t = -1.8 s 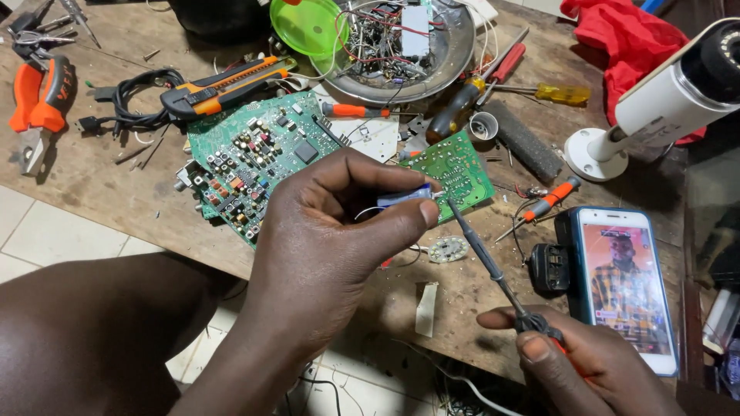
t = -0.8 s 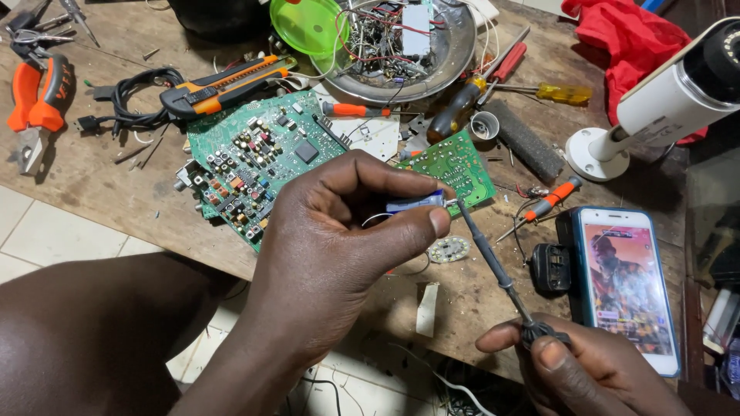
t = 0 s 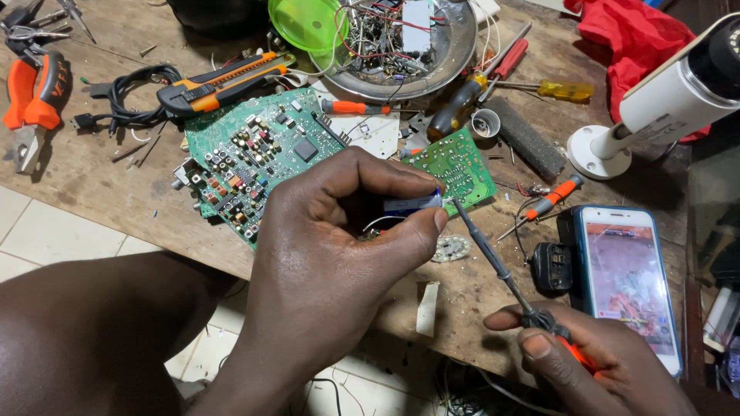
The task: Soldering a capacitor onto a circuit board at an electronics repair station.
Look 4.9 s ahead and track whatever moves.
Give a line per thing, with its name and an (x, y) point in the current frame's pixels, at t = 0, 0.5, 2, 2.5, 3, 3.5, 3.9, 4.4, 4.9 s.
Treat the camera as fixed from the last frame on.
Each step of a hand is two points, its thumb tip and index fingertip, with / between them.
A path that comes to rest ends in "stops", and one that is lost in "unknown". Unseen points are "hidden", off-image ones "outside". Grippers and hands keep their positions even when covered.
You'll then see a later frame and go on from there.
blue capacitor with attached wires: (413, 205) (414, 204) (408, 202) (416, 199) (417, 200) (422, 199) (427, 199) (432, 199) (438, 184)
soldering iron with glowing orange handle: (530, 312) (531, 313) (511, 306) (515, 304) (518, 303) (518, 304) (515, 310) (508, 313) (513, 307)
left hand: (439, 210)/(433, 195) (439, 212)/(435, 193) (433, 200)/(416, 193) (441, 203)/(424, 191) (439, 204)/(425, 191) (443, 208)/(433, 191) (445, 207)/(433, 195) (449, 206)/(438, 192) (443, 198)/(439, 200)
right hand: (527, 342)/(491, 324) (526, 341)/(490, 324) (497, 315)/(506, 296) (506, 309)/(505, 295) (506, 309)/(514, 295) (504, 313)/(517, 293) (501, 328)/(506, 307) (490, 344)/(489, 328) (498, 332)/(506, 308)

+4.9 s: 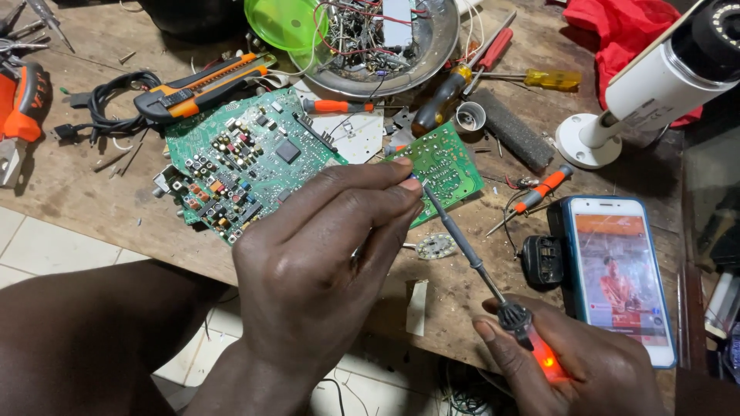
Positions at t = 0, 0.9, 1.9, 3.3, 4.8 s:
blue capacitor with attached wires: (412, 181) hidden (402, 199) (401, 225) (399, 217)
soldering iron with glowing orange handle: (503, 303) (504, 303) (538, 324) (546, 330) (533, 316)
left hand: (417, 196)/(413, 198) (419, 197)/(417, 202) (424, 213)/(423, 182) (423, 243)/(425, 209) (425, 230)/(421, 208)
right hand: (488, 329)/(496, 303) (488, 331)/(487, 314) (532, 360)/(502, 347) (541, 363)/(510, 356) (526, 352)/(503, 325)

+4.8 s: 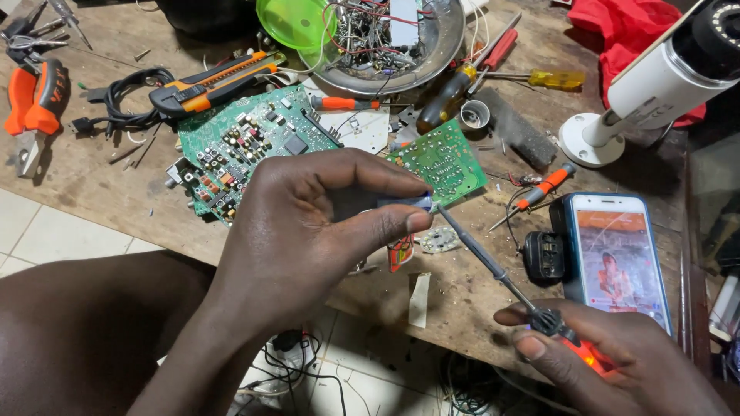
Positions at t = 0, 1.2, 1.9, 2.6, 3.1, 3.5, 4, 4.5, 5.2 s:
blue capacitor with attached wires: (405, 203) (402, 185) (402, 184) (412, 185) (411, 183) (414, 188) (409, 187) (409, 183) (414, 189)
soldering iron with glowing orange handle: (534, 310) (510, 300) (510, 300) (512, 299) (516, 298) (516, 302) (515, 303) (517, 303) (522, 306)
left hand: (429, 216)/(426, 195) (425, 193)/(416, 176) (425, 197)/(418, 168) (437, 195)/(429, 165) (435, 195)/(426, 168) (438, 202)/(429, 170) (436, 199)/(425, 164) (419, 193)/(422, 168) (427, 200)/(431, 169)
right hand: (527, 345)/(505, 318) (494, 318)/(514, 277) (490, 316)/(479, 301) (503, 307)/(503, 303) (515, 305)/(505, 297) (490, 312)/(459, 297) (508, 317)/(507, 297) (502, 326)/(511, 304) (512, 341)/(515, 335)

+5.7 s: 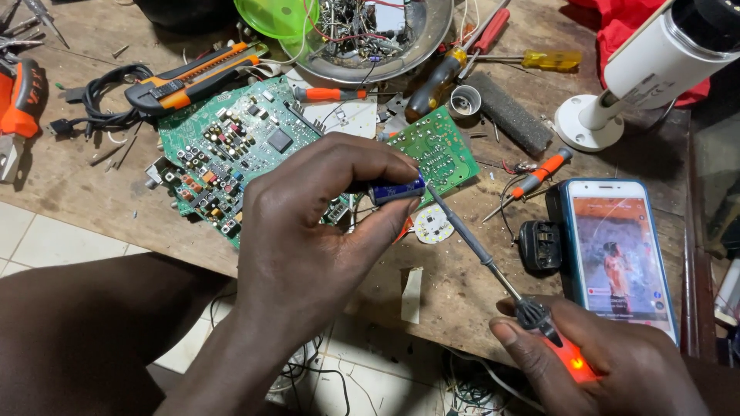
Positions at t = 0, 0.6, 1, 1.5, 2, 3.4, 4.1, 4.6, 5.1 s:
blue capacitor with attached wires: (398, 190) (388, 172) (392, 180) (396, 184) (398, 181) (403, 175) stops
left hand: (414, 196)/(411, 174) (408, 187)/(396, 163) (415, 195)/(400, 165) (418, 195)/(405, 175) (418, 191)/(406, 162) (411, 185)/(409, 163) (419, 188)/(410, 167) (431, 199)/(417, 165) (421, 197)/(417, 163)
right hand: (509, 336)/(518, 339) (507, 334)/(507, 313) (504, 336)/(503, 315) (501, 336)/(503, 315) (498, 333)/(503, 308) (496, 337)/(499, 313) (499, 335)/(503, 313) (499, 332)/(508, 312) (503, 333)/(509, 310)

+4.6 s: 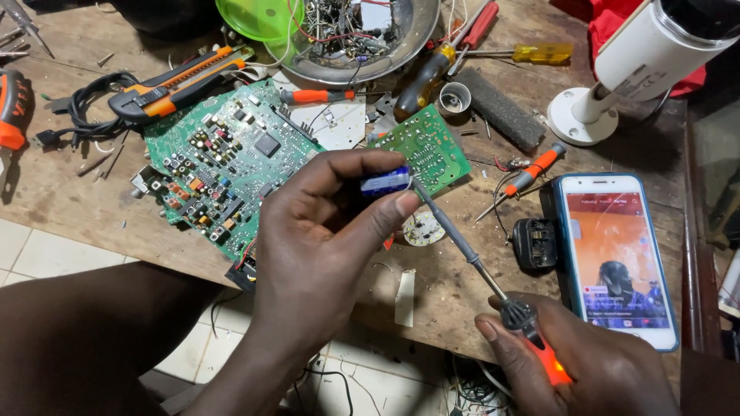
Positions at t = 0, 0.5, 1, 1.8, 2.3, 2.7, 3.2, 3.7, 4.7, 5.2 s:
blue capacitor with attached wires: (386, 181) (389, 181) (384, 179) (385, 179) (385, 179) (384, 180) (386, 180) (380, 175) (392, 179) (401, 175)
soldering iron with glowing orange handle: (505, 300) (508, 300) (506, 300) (499, 309) (499, 305) (496, 307) (493, 312) (496, 303) (501, 304) (506, 304)
left hand: (414, 200)/(400, 165) (405, 198)/(401, 162) (403, 198)/(394, 163) (405, 197)/(393, 162) (400, 196)/(390, 164) (403, 196)/(394, 167) (401, 196)/(393, 175) (399, 191)/(392, 163) (392, 183)/(399, 181) (387, 185)/(403, 190)
right hand: (493, 332)/(502, 311) (497, 333)/(503, 309) (494, 332)/(501, 310) (486, 342)/(486, 328) (488, 340)/(495, 326) (484, 344)/(489, 330) (480, 339)/(482, 339) (483, 339)/(484, 342) (490, 342)/(492, 335) (497, 342)/(502, 330)

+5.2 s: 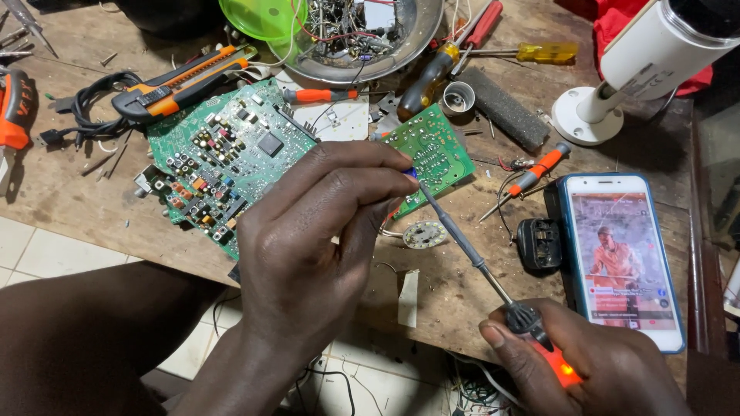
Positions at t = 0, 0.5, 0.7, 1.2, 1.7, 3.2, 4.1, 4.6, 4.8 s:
blue capacitor with attached wires: (407, 174) (391, 178) (387, 179) (406, 188) (402, 195) (354, 213) (313, 176) (392, 209) (436, 245)
soldering iron with glowing orange handle: (510, 304) (513, 304) (515, 300) (516, 306) (525, 305) (536, 305) (542, 308) (543, 242) (556, 239)
left hand: (392, 185)/(409, 189) (408, 195)/(402, 162) (402, 193)/(398, 162) (401, 193)/(409, 170) (393, 193)/(404, 176) (373, 224)/(387, 225) (324, 189)/(326, 153) (400, 218)/(416, 187) (446, 259)/(453, 227)
right hand: (501, 342)/(505, 330) (504, 340)/(504, 332) (501, 337)/(495, 338) (500, 342)/(505, 372) (509, 343)/(498, 333) (528, 340)/(534, 289) (527, 351)/(515, 318) (469, 305)/(495, 280) (478, 290)/(496, 268)

